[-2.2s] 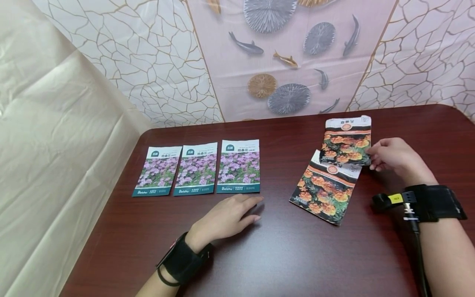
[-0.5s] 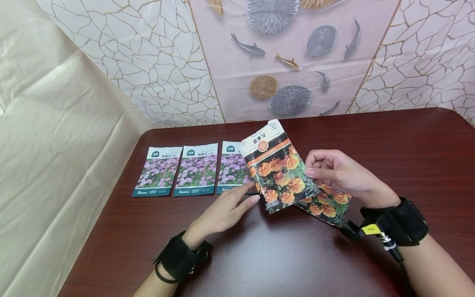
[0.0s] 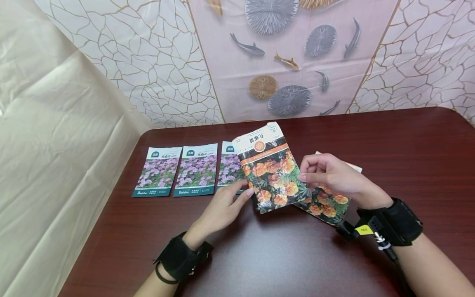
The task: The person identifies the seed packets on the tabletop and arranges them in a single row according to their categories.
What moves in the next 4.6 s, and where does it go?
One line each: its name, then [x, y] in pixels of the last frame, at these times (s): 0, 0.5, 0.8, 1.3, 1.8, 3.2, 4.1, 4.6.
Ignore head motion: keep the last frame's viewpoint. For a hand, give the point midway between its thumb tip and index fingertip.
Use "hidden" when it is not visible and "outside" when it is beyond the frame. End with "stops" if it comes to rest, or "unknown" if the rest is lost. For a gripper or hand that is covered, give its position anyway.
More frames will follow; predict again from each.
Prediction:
orange marigold seed packet: [272, 167] [265, 168] [263, 165] [266, 170] [267, 174] [278, 157] [291, 162] [289, 165]
right hand: [305, 178] [300, 187] [297, 188] [295, 184] [295, 186] [306, 169] stops

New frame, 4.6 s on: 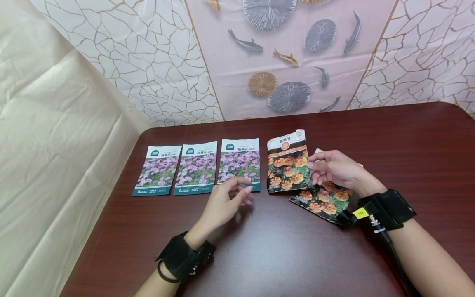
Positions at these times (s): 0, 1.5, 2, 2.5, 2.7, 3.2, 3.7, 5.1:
left hand: [255, 186] [267, 206] [269, 209] [270, 211] unknown
right hand: [309, 165] [313, 162] [306, 167] [301, 179] [302, 180] [302, 179] [313, 165] [354, 171]

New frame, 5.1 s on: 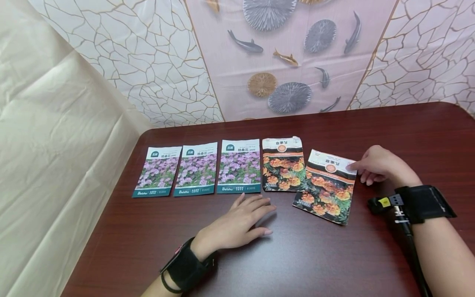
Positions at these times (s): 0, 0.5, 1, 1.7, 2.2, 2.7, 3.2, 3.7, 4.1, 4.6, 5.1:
orange marigold seed packet: [327, 186] [326, 186] [327, 185] [330, 176] [334, 171] [343, 166] [327, 172] [302, 184] [295, 184] [289, 179] [277, 167]
right hand: [354, 172] [354, 172] [354, 163] [354, 152] [359, 144] [370, 138] [358, 140] [335, 152] [327, 153] [319, 153] [307, 171]

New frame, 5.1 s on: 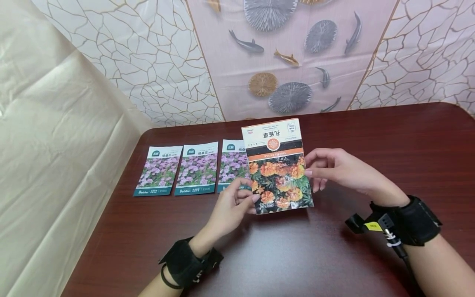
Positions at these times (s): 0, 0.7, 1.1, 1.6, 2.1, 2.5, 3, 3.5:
orange marigold seed packet: [278, 166] [275, 164] [284, 155] [321, 140] [332, 149] [333, 158] [333, 161] [333, 163]
right hand: [308, 170] [306, 178] [317, 169] [347, 154] [359, 159] [358, 165] [357, 169] [358, 172]

